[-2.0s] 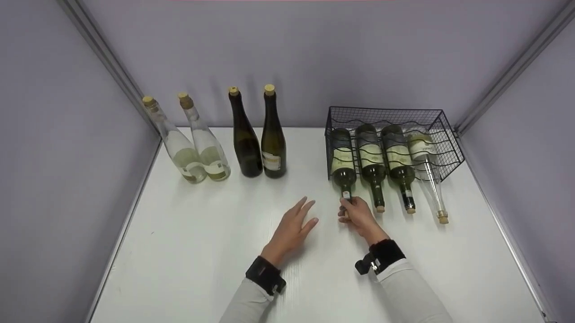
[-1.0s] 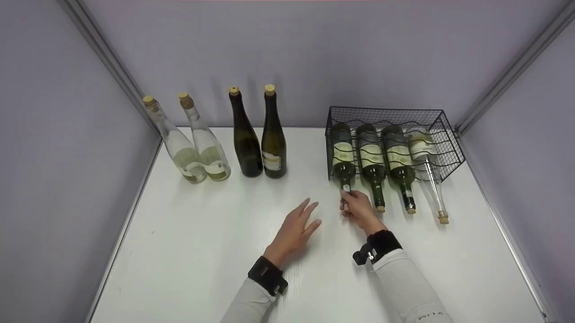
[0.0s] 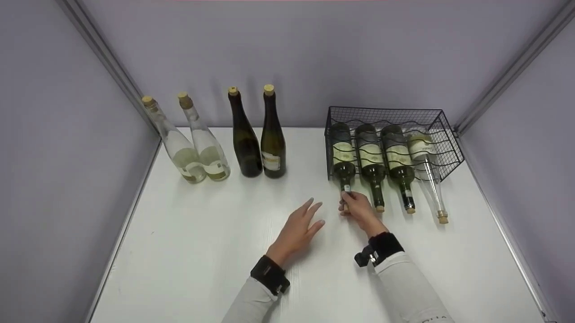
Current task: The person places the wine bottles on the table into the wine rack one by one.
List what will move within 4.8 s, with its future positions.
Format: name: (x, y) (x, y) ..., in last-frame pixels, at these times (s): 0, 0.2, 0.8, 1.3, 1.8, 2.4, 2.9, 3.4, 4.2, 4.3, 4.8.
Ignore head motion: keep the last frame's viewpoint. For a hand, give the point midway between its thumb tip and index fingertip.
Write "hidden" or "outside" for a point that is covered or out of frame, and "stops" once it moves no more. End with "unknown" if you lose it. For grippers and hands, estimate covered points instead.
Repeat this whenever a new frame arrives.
dark tapered bottle with white and gold label: (272, 139) (272, 139) (272, 139) (272, 139) (272, 139) (272, 139) (272, 139) (272, 139) (276, 143) (276, 144) (285, 153)
left hand: (321, 212) (319, 212) (302, 203) (284, 187) (280, 175) (273, 153) (265, 146) (270, 138) (275, 143) (275, 144) (287, 152)
right hand: (340, 196) (341, 197) (347, 192) (338, 191) (326, 196) (326, 196) (326, 196) (324, 196) (323, 194) (323, 193) (327, 189)

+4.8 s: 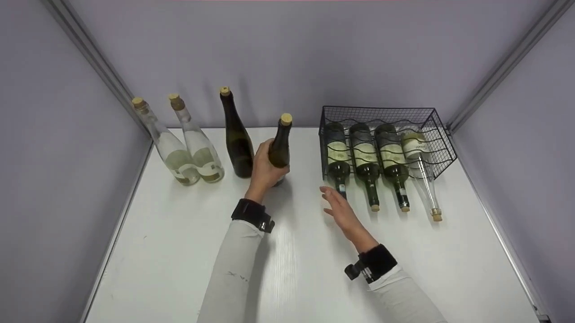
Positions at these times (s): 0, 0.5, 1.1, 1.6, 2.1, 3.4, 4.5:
dark tapered bottle with white and gold label: (279, 153) (300, 176) (307, 194) (306, 204) (306, 203) (321, 177) (391, 161)
left hand: (281, 153) (302, 175) (311, 195) (311, 205) (309, 202) (316, 202) (338, 208)
right hand: (322, 189) (325, 190) (327, 202) (319, 222) (319, 229) (336, 218) (391, 201)

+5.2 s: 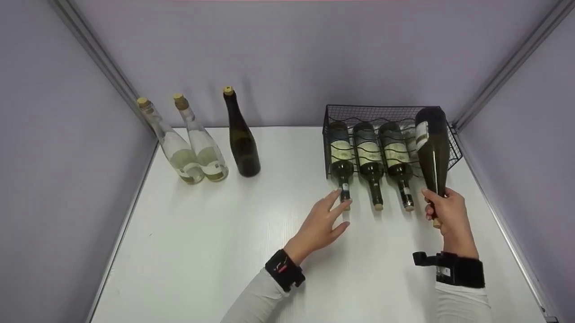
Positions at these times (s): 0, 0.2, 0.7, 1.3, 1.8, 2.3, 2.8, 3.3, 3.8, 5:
dark tapered bottle with white and gold label: (433, 156) (436, 157) (439, 153) (442, 149) stops
left hand: (348, 212) (349, 212) (347, 210) (348, 210) (348, 210) (355, 209) (359, 209) (360, 209) (359, 210) (336, 205)
right hand: (423, 192) (428, 190) (434, 184) (442, 180) (449, 175) (452, 173) (450, 175) (453, 176) (452, 175) (428, 173)

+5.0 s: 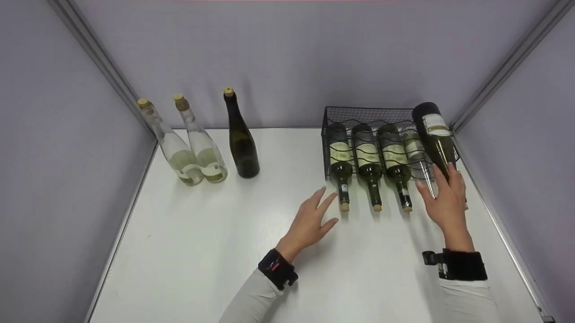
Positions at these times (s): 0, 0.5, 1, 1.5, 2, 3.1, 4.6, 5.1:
dark tapered bottle with white illustrated label: (240, 141) (240, 141) (240, 141) (240, 141) (240, 141) (241, 141) (246, 145) (251, 152)
left hand: (335, 206) (316, 197) (292, 188) (268, 177) (244, 161) (234, 144) (246, 147) (253, 151)
right hand: (426, 174) (381, 184) (351, 191) (336, 195) (328, 197) (313, 204) stops

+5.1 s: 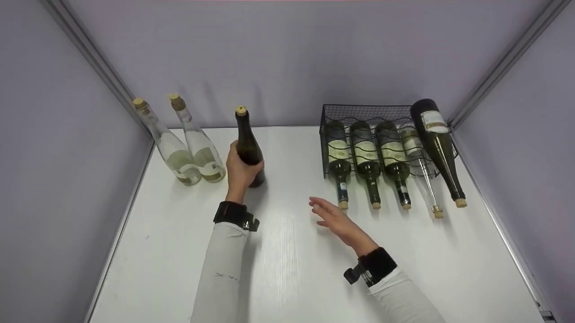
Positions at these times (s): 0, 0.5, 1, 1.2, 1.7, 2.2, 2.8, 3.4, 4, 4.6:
dark tapered bottle with white illustrated label: (249, 151) (268, 158) (281, 177) (284, 181) (287, 187) (288, 189) (290, 187) (303, 180) (315, 175) (346, 161)
left hand: (250, 150) (266, 160) (281, 175) (286, 179) (290, 186) (295, 191) (297, 189) (304, 180) (311, 180) (326, 198)
right hand: (310, 203) (312, 200) (318, 192) (325, 196) (311, 202) (307, 213) (312, 216) (323, 214) (336, 212) (358, 200)

